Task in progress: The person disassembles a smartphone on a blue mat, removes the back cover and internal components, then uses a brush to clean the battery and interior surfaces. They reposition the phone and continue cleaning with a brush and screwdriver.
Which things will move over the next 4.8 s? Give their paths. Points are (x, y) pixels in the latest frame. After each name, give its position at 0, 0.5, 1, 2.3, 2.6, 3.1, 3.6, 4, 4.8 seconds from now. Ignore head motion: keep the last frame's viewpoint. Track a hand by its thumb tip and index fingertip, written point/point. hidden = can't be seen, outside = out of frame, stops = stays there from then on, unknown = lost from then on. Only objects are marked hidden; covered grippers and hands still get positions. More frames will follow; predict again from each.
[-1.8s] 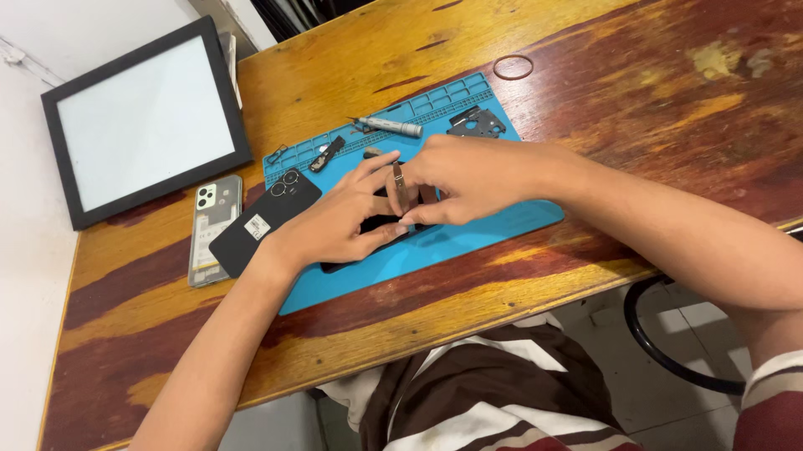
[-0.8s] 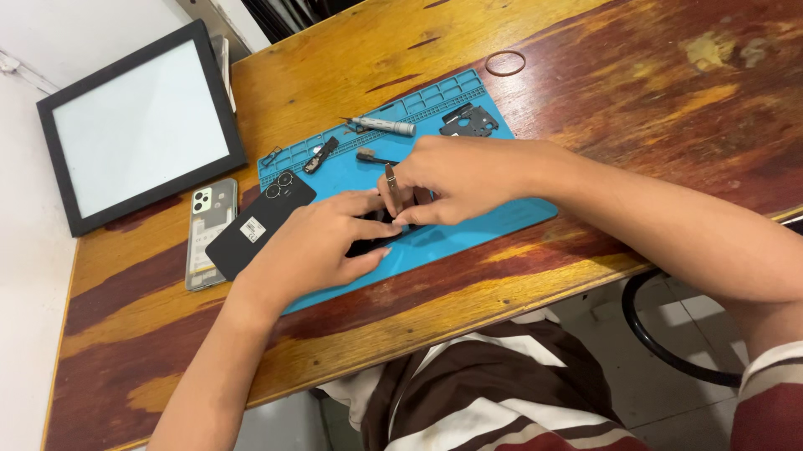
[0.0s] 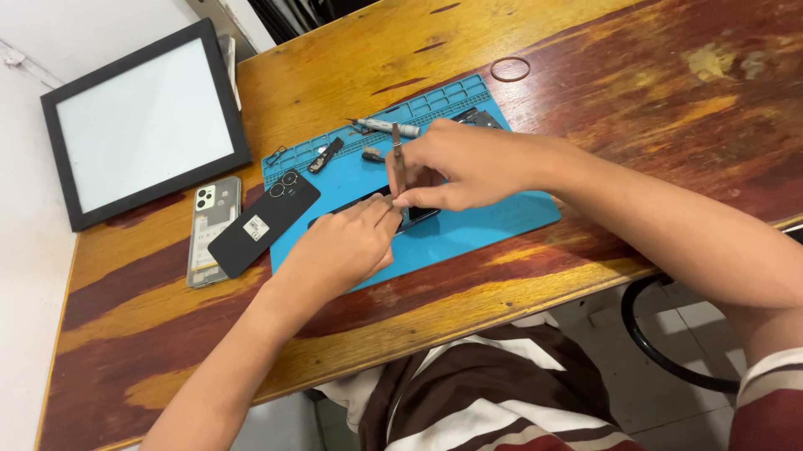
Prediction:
opened black smartphone: (371, 200) (370, 200) (369, 202) (382, 221) (379, 221) (375, 218) (376, 216) (377, 217) (391, 202)
metal tweezers: (399, 163) (398, 175) (403, 184) (403, 174) (396, 190) (397, 187) (397, 182) (398, 185) (444, 229)
left hand: (379, 241)/(387, 215) (398, 244)/(397, 210) (384, 236)/(395, 211) (405, 237)/(414, 224) (404, 237)/(414, 222) (405, 233)/(411, 219) (408, 231)/(415, 222) (407, 232)/(412, 221) (409, 228)/(435, 212)
right hand: (402, 206)/(403, 197) (402, 212)/(405, 204) (407, 215)/(408, 209) (410, 210)/(407, 205) (412, 220)/(418, 216) (399, 216)/(405, 210) (390, 203)/(393, 202) (394, 214)/(397, 218) (459, 225)/(434, 221)

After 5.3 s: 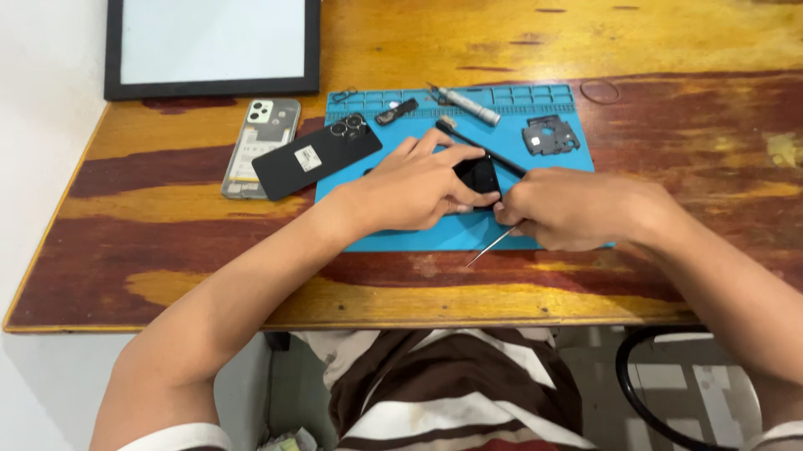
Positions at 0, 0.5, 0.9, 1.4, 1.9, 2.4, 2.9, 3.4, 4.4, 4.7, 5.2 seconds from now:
opened black smartphone: (464, 182) (458, 188) (454, 191) (442, 196) (434, 194) (445, 184) (446, 170) (439, 157) (450, 152) (444, 169) (433, 181)
metal tweezers: (497, 241) (495, 228) (486, 237) (493, 219) (471, 234) (468, 224) (465, 192) (467, 176) (490, 129) (482, 128) (487, 133)
left hand: (462, 208)/(494, 208) (465, 216)/(487, 201) (454, 224)/(468, 165) (429, 238)/(458, 181) (411, 239)/(436, 178) (418, 201)/(424, 186) (422, 184)/(435, 162) (427, 167)/(438, 150) (426, 126)/(436, 142) (430, 127)/(452, 138) (439, 133)/(451, 172)
right hand: (529, 228)/(524, 235) (520, 213)/(482, 206) (514, 227)/(473, 216) (499, 231)/(475, 206) (473, 215)/(455, 186) (468, 213)/(460, 183) (473, 184)/(466, 162) (461, 169)/(464, 157) (466, 157)/(453, 161) (458, 158)/(471, 181) (462, 164)/(454, 172)

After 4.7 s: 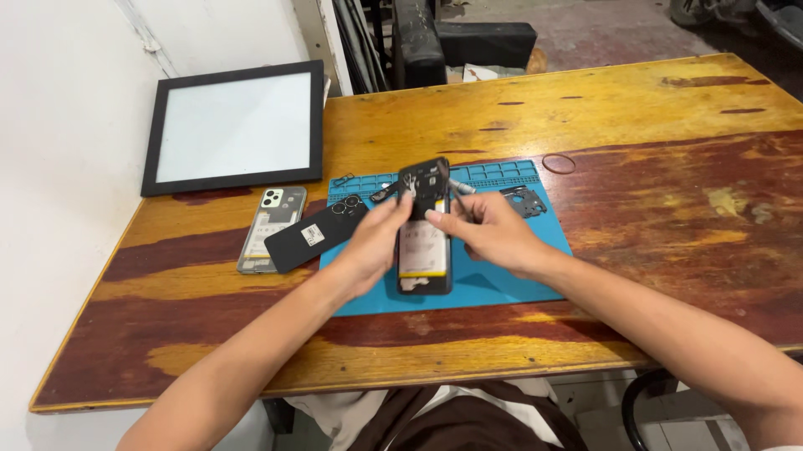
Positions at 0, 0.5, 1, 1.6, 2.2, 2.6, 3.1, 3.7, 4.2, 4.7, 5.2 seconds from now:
opened black smartphone: (424, 227) (414, 238) (402, 223) (398, 186) (373, 210) (388, 207) (388, 206) (411, 222) (420, 205) (416, 215) (421, 216)
metal tweezers: (454, 190) (458, 195) (421, 273) (452, 185) (486, 196) (457, 261) (457, 265) (440, 262) (442, 257) stops
left hand: (409, 192)/(430, 199) (416, 197)/(431, 229) (395, 183)/(403, 212) (357, 170)/(381, 170) (335, 165)/(378, 174) (374, 173)/(401, 194) (377, 174)/(402, 193) (350, 186)/(408, 205) (381, 176)/(387, 169) (389, 206)/(396, 198) (389, 207)/(411, 208)
right hand: (435, 217)/(449, 237) (438, 222)/(433, 229) (408, 290)/(430, 297) (449, 205)/(456, 236) (443, 247)/(459, 208) (443, 235)/(436, 200) (450, 232)/(433, 203) (431, 248)/(419, 203) (442, 233)/(431, 186) (441, 239)/(432, 199) (440, 239)/(433, 200)

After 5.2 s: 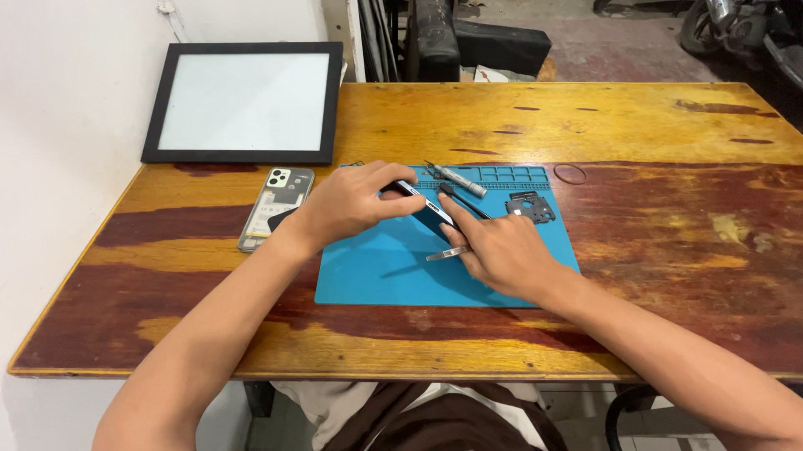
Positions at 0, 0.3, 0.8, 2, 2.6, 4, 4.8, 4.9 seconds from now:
opened black smartphone: (430, 210) (432, 213) (423, 208) (419, 214) (436, 201) (443, 207) (433, 236) (434, 235)
metal tweezers: (450, 253) (449, 252) (446, 252) (441, 257) (457, 256) (478, 248) (444, 268) (443, 270)
left hand: (400, 198)/(423, 201) (401, 198)/(424, 198) (403, 193)/(397, 172) (399, 220)/(406, 181) (386, 186)/(391, 182) (418, 211)/(415, 173) (433, 242)/(430, 231) (434, 241)/(432, 233)
right hand: (447, 235)/(443, 196) (446, 234)/(443, 197) (446, 235)/(444, 202) (442, 239)/(453, 231) (485, 221)/(466, 195) (464, 234)/(463, 213) (451, 258)/(445, 233) (450, 255)/(445, 234)

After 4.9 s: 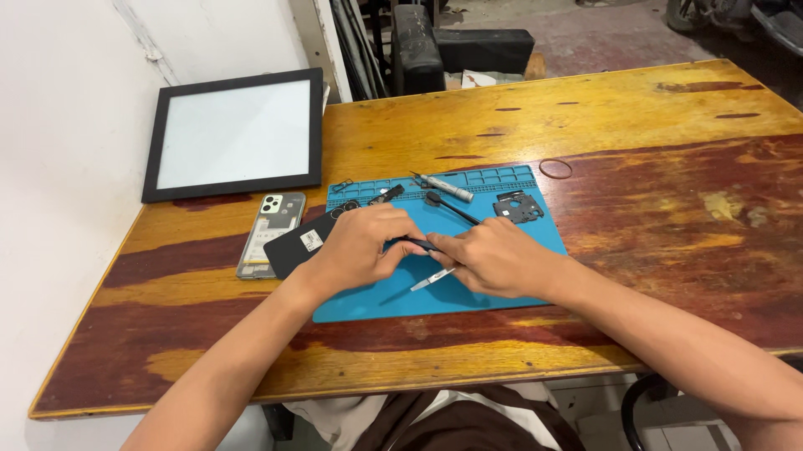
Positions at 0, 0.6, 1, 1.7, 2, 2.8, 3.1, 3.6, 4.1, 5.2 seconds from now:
opened black smartphone: (420, 244) (425, 277) (428, 272) (414, 265) stops
metal tweezers: (434, 277) (460, 212) (462, 231) (452, 213) stops
black cleaning brush: (465, 215) (465, 215) (465, 215) (442, 226) (388, 232) (351, 267) (354, 255) (451, 228) (534, 221) (486, 249)
left hand: (420, 249)/(418, 242) (406, 301)/(409, 278) (419, 310)/(420, 278) (410, 252)/(416, 224) (366, 209)/(367, 206) (376, 217)/(374, 215) (386, 234)/(374, 217) (379, 248)/(372, 215) (381, 240)/(373, 213) (384, 240)/(374, 214)
right hand: (439, 261)/(433, 242) (468, 218)/(466, 207) (481, 243)/(473, 218) (486, 238)/(465, 208) (470, 223)/(457, 204) (457, 248)/(421, 239) (447, 246)/(410, 239) (463, 242)/(440, 233) (514, 237)/(497, 234) (479, 266)/(458, 263)

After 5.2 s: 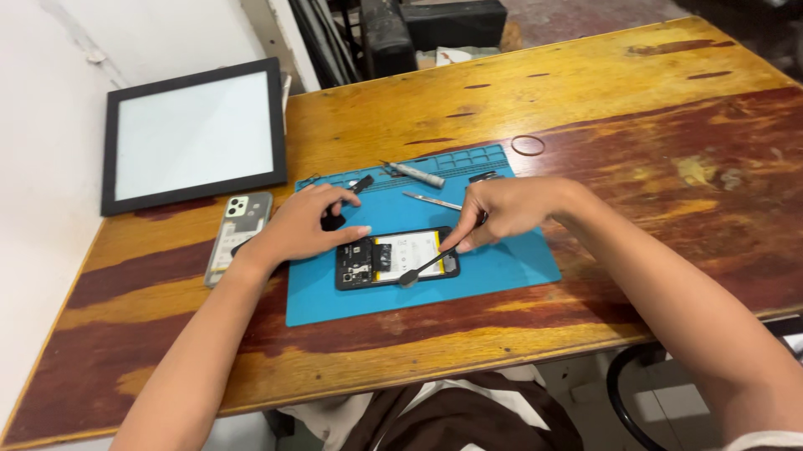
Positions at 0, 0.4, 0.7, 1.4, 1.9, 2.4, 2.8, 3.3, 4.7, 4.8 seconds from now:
black cleaning brush: (440, 257) (438, 258) (415, 258) (422, 230) (484, 238) (475, 223) (481, 225) (447, 253) (478, 219) (480, 227)
right hand: (464, 256)/(444, 254) (462, 256)/(443, 256) (439, 254)/(421, 251) (452, 232)/(434, 227) (509, 229)/(495, 229) (497, 224)/(485, 221) (506, 224)/(492, 223) (474, 250)/(455, 246) (501, 219)/(490, 217) (504, 229)/(497, 224)

